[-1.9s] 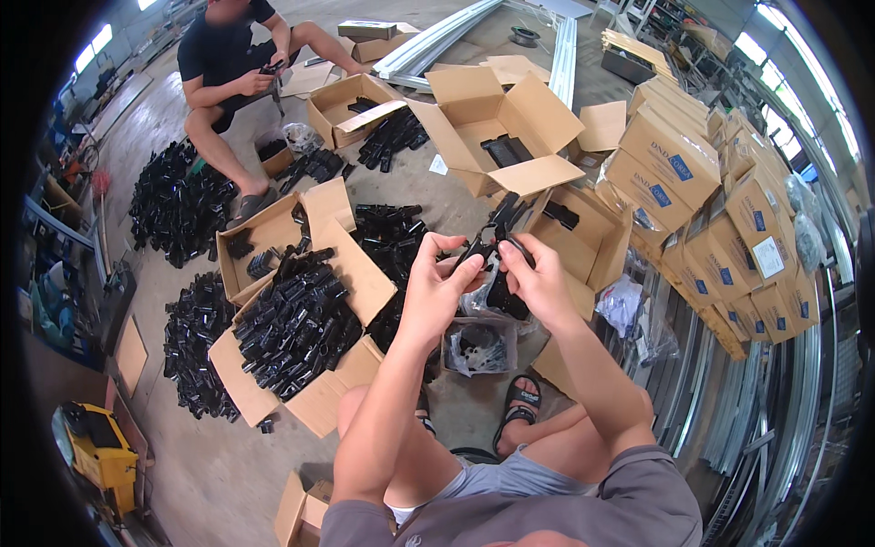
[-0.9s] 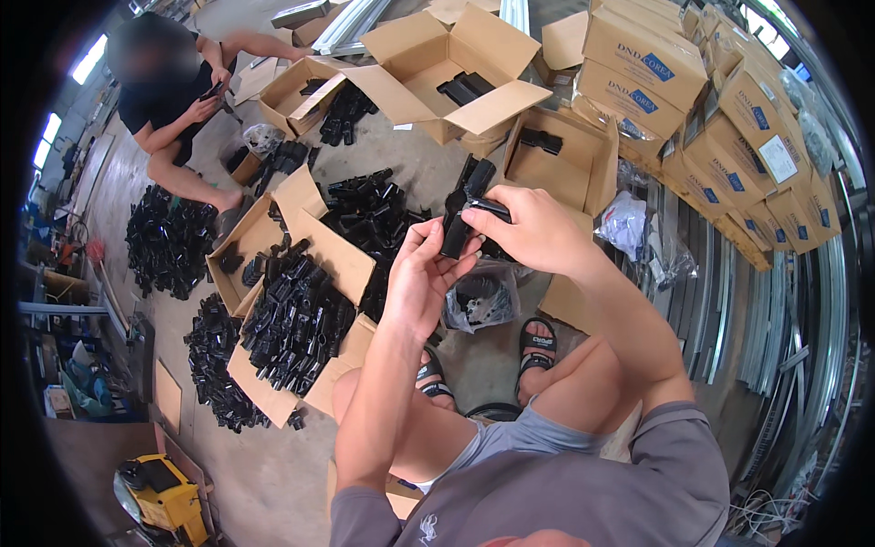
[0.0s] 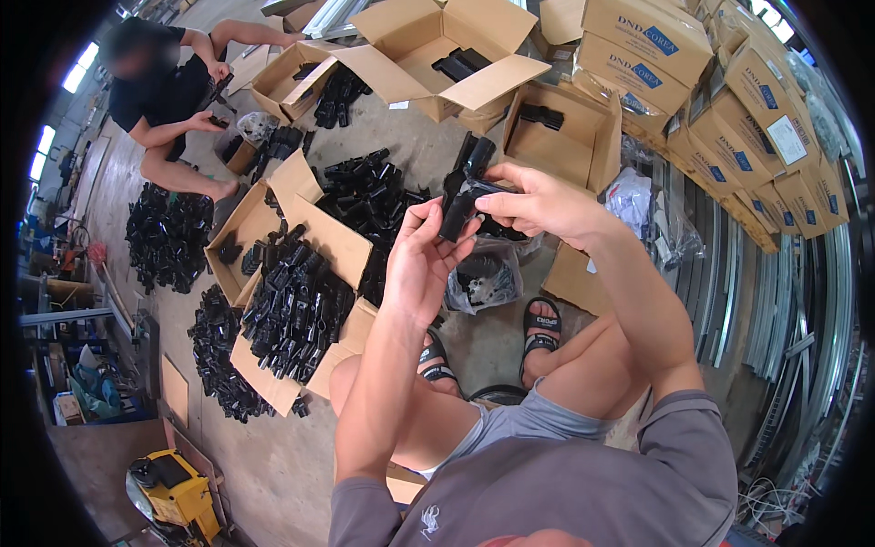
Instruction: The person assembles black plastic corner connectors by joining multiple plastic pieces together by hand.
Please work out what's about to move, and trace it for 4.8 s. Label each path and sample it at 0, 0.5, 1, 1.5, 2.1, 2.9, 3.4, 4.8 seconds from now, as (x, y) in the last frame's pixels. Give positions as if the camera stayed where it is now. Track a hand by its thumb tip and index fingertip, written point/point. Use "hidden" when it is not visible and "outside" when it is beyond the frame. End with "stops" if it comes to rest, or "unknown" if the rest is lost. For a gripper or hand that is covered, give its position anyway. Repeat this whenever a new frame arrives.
black plastic corner connector: (466, 186) (471, 201) (442, 190) (384, 173) (367, 172) (396, 160) (388, 149) (463, 160)
left hand: (432, 206)/(441, 202) (448, 218)/(450, 213) (424, 214)/(424, 208) (371, 205)/(382, 198) (360, 203)/(380, 186) (391, 191)/(402, 180) (388, 188)/(391, 177) (468, 205)/(451, 189)
right hand: (483, 202)/(477, 188) (474, 220)/(485, 196) (488, 166)/(474, 189) (478, 294)/(477, 289) (459, 295)/(460, 289) (456, 293)/(457, 291) (469, 226)/(469, 225) (487, 192)/(491, 182)

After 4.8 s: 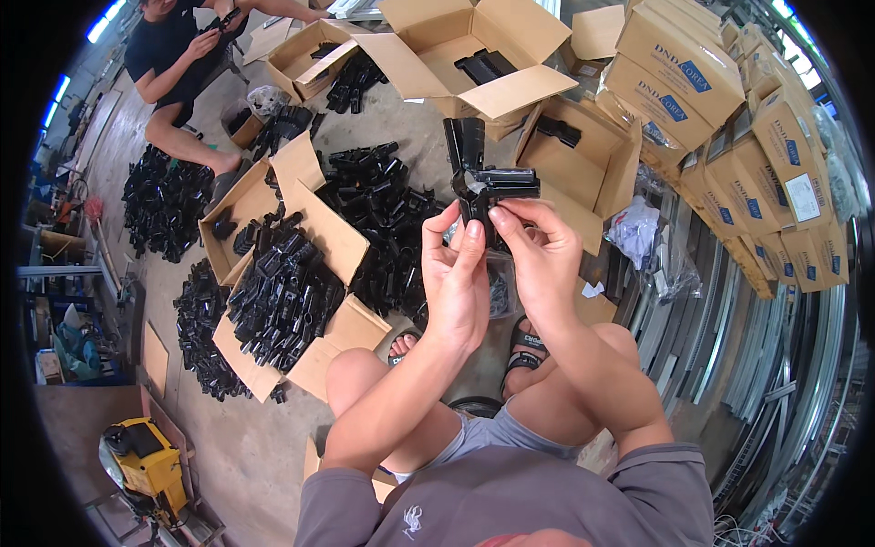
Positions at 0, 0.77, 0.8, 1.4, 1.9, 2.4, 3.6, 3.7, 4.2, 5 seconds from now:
black plastic corner connector: (477, 178) (477, 190) (477, 191) (477, 188) (479, 188) (487, 190) (489, 190) (487, 192) (477, 195) (488, 192)

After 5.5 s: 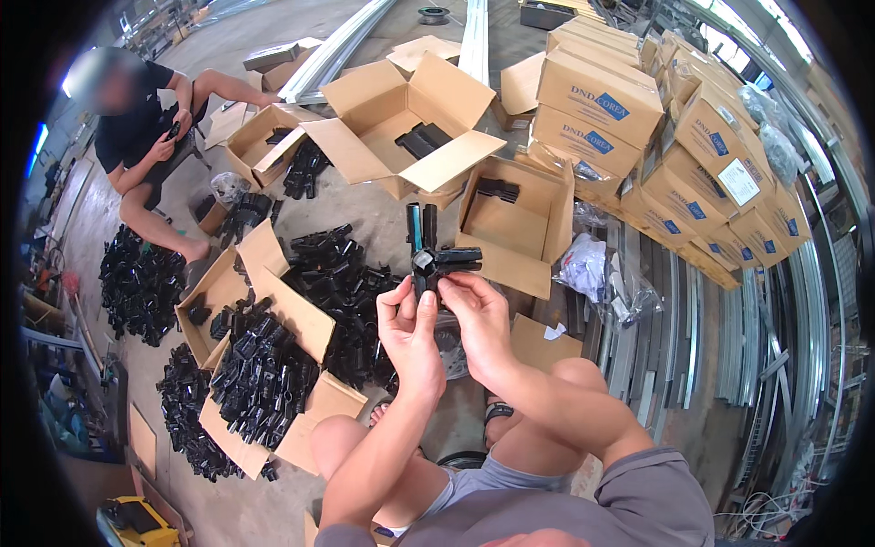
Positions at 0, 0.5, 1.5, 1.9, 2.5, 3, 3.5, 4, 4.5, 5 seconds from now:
black plastic corner connector: (429, 257) (358, 219) hidden hidden hidden hidden hidden hidden hidden hidden
stack of black plastic connector halves: (221, 323) (221, 323) (221, 323) (221, 323) (221, 323) (232, 326) (239, 322) (227, 321) (235, 311) (241, 315)
left hand: (430, 297)/(411, 282) (363, 249)/(346, 245) (351, 442)/(376, 437) (438, 411)/(442, 388) (214, 330)/(198, 332) (242, 319)/(218, 330) (242, 321)/(226, 318) (251, 313)/(239, 314) (254, 317)/(243, 321) (247, 318)/(227, 312)
right hand: (444, 285)/(442, 277) (453, 266)/(444, 272) (586, 258)/(561, 286) (490, 229)/(481, 240) (472, 248)/(467, 260) (543, 258)/(550, 262) (518, 263)/(528, 258) stops

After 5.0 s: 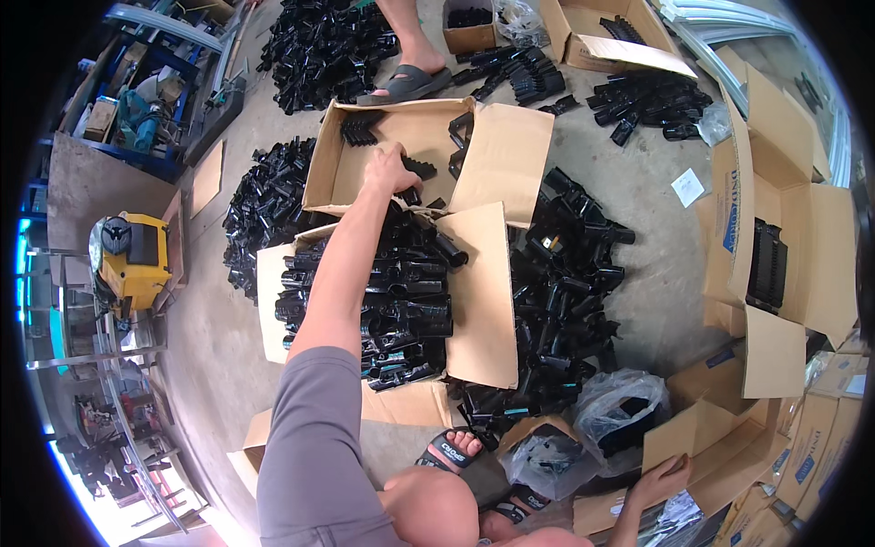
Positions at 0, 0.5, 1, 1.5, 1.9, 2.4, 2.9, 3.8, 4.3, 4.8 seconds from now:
stack of black plastic connector halves: (414, 176) (504, 172) (660, 320) (650, 320) stops
black plastic T-shaped connector: hidden hidden hidden hidden (628, 282) (656, 419) outside outside outside outside
left hand: (418, 186)/(400, 154) (514, 172)/(505, 135) (654, 326)/(665, 288) (623, 297)/(628, 276) (622, 287)/(624, 270) (662, 419)/(676, 398) outside/(646, 523) outside/(613, 545) outside/(645, 546) outside
right hand: (677, 459)/(690, 457) (674, 456)/(687, 454) (667, 455)/(681, 452) (664, 455)/(680, 452) (664, 453)/(681, 449) (675, 468)/(695, 439) outside/(676, 545) outside outside outside

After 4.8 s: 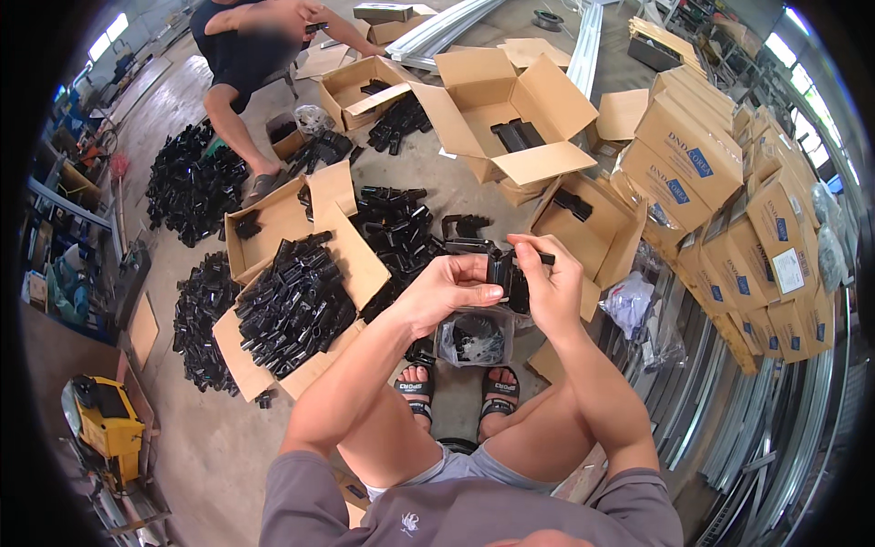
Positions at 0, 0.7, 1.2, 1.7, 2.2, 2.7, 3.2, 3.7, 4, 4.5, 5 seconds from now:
black plastic T-shaped connector: (499, 263) (452, 240) (430, 253) (440, 251) (467, 246) (470, 256) (472, 262) (467, 233) (448, 198) (459, 200) (479, 200)
left hand: (499, 292)/(505, 275) (458, 268)/(446, 241) (429, 272)/(422, 248) (436, 274)/(431, 250) (455, 274)/(450, 246) (461, 279)/(458, 250) (460, 286)/(454, 257) (464, 261)/(452, 232) (440, 222)/(438, 207) (459, 226)/(455, 208) (474, 228)/(470, 211)
right hand: (520, 246)/(516, 241) (531, 261)/(525, 272) (521, 294)/(522, 291) (520, 293)/(516, 288) (486, 258)/(480, 251) (485, 260)/(483, 254) (488, 272)/(481, 268) (535, 240)/(534, 231) (507, 331)/(508, 325) (467, 352)/(470, 346) (471, 352)/(473, 344)

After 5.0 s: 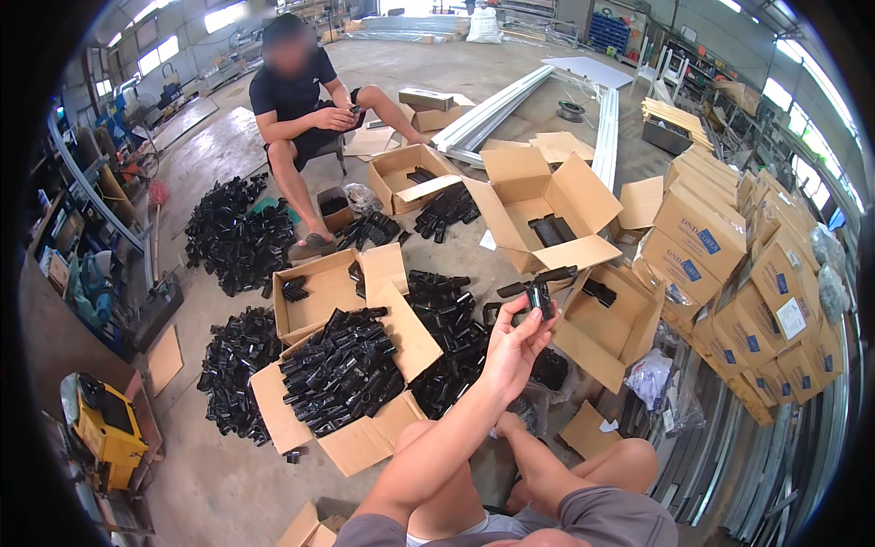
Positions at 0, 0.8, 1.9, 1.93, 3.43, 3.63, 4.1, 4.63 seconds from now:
black plastic T-shaped connector: (539, 289) (548, 290) (551, 314) (553, 315) stops
left hand: (535, 311)/(530, 297) (545, 312)/(539, 300) (555, 342)/(537, 323) (556, 342)/(539, 323) stops
right hand: (503, 428)/(504, 422) (503, 429)/(505, 424) (567, 319)/(567, 311) (569, 319)/(568, 312) (572, 330)/(571, 320) stops

